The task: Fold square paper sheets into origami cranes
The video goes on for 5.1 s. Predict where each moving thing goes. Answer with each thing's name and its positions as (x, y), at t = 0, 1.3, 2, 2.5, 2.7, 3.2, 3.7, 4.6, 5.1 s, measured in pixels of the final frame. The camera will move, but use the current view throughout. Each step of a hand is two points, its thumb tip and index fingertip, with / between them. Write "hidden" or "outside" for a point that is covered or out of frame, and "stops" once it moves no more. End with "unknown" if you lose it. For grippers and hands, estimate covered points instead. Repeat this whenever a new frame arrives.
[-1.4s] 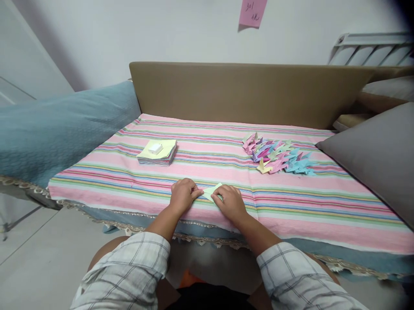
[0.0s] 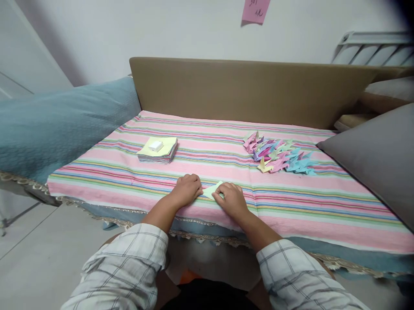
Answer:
light green origami paper: (212, 190) (212, 190) (210, 192) (211, 191) (211, 190) (212, 190) (219, 192) stops
left hand: (202, 191)/(200, 191) (199, 195)/(203, 195) (197, 192)/(197, 196) (196, 192)/(199, 194) (198, 191)/(200, 192) (198, 190)/(197, 193) (210, 207)/(218, 200) stops
right hand: (215, 192)/(217, 196) (215, 193)/(217, 197) (217, 193)/(215, 195) (212, 199)/(214, 198) (212, 199)/(214, 198) (211, 199)/(214, 197) (225, 192)/(224, 191) (226, 194)/(229, 195) (228, 194)/(231, 190)

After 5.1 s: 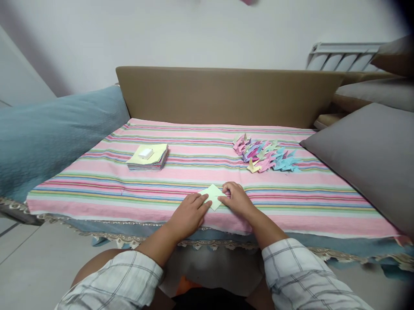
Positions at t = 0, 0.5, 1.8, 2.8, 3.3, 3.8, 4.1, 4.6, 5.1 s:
light green origami paper: (214, 195) (214, 195) (210, 192) (210, 198) (214, 187) (222, 191) (220, 190) (219, 194) (219, 191)
left hand: (202, 215)/(212, 203) (202, 215)/(212, 203) (203, 215)/(212, 202) (200, 199)/(198, 201) (195, 178)/(195, 172) (222, 222)/(222, 196) stops
right hand: (221, 197)/(223, 193) (223, 197)/(222, 197) (212, 218)/(207, 198) (217, 214)/(211, 197) (221, 187)/(217, 188) (225, 188)/(226, 179) (224, 192)/(217, 189) (224, 195)/(215, 186) (222, 198)/(218, 185)

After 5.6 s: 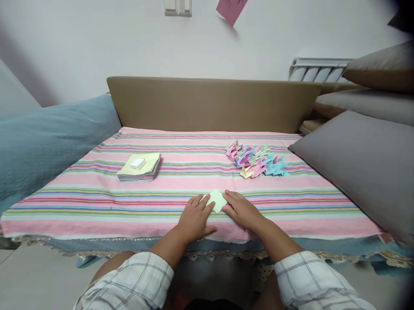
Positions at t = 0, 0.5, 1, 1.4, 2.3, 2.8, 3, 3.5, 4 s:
left hand: (215, 230)/(215, 204) (216, 226)/(213, 204) (214, 223)/(214, 206) (214, 222)/(214, 206) (213, 224)/(214, 205) (212, 224)/(214, 207) (211, 223)/(213, 205) (210, 207)/(211, 206) (210, 208)/(211, 202)
right hand: (224, 209)/(221, 195) (229, 203)/(222, 195) (231, 201)/(222, 196) (226, 202)/(220, 199) (220, 202)/(214, 196) (220, 202)/(215, 201) (219, 204)/(214, 201) (217, 203)/(212, 198) (215, 204)/(211, 197)

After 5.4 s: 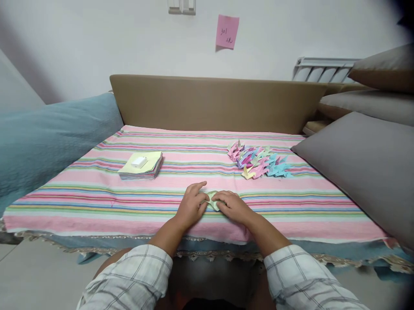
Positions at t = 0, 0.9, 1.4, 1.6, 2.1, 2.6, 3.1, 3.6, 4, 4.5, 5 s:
light green origami paper: (213, 201) (213, 199) (212, 199) (212, 199) (212, 199) (211, 199) (210, 199) (207, 210) (204, 212) (201, 210) (204, 213)
left hand: (205, 201)/(209, 200) (210, 205)/(209, 206) (209, 205)/(209, 206) (209, 205)/(209, 206) (209, 205)/(209, 206) (209, 207)/(210, 204) (211, 207)/(208, 205) (198, 208)/(204, 200) (201, 203)/(204, 206) (199, 206)/(204, 210) (200, 210)/(207, 214)
right hand: (218, 203)/(211, 201) (215, 210)/(213, 206) (213, 211)/(213, 208) (213, 210)/(213, 208) (213, 209)/(212, 208) (216, 208)/(213, 208) (218, 199)/(217, 198) (213, 206)/(215, 203) (214, 203)/(212, 208) (212, 208)/(206, 205) (211, 210)/(207, 210)

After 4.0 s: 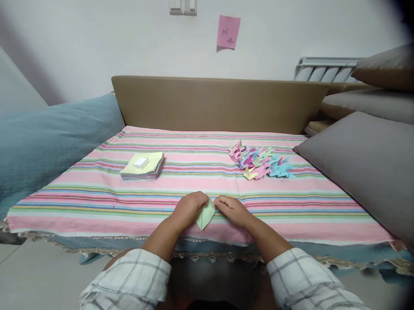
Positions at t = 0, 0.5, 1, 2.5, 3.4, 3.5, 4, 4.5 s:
light green origami paper: (206, 214) (203, 212) (206, 215) (202, 207) stops
left hand: (203, 204)/(206, 207) (201, 207)/(206, 211) (202, 211)/(209, 215) (200, 213)/(204, 204) (201, 213)/(204, 208) (201, 213)/(204, 208) (205, 226)/(200, 217) (199, 220)/(200, 217)
right hand: (216, 204)/(214, 209) (214, 209)/(208, 207) (213, 211)/(209, 211) (209, 212)/(205, 204) unknown

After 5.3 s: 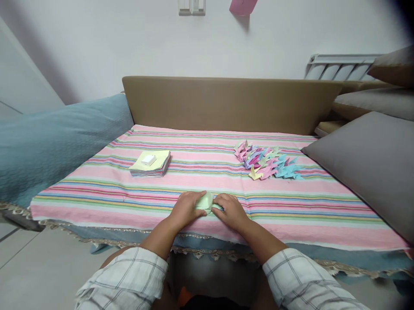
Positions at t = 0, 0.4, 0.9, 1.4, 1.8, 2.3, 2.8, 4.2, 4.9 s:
light green origami paper: (206, 203) (210, 203) (212, 205) (212, 206) (213, 206) (208, 207) (206, 206) (216, 205) (217, 206)
left hand: (205, 213)/(207, 192) (210, 212)/(211, 197) (212, 210)/(213, 201) (212, 212)/(213, 201) (210, 207)/(212, 200) (200, 203)/(200, 201) (195, 204)/(199, 204) (212, 221)/(218, 202) (212, 223)/(217, 206)
right hand: (212, 209)/(210, 204) (220, 204)/(214, 195) (219, 206)/(218, 206) (220, 205)/(219, 206) (219, 205)/(214, 201) (217, 204)/(212, 198) (216, 204)/(212, 201) (221, 202)/(221, 203) (226, 202)/(221, 203)

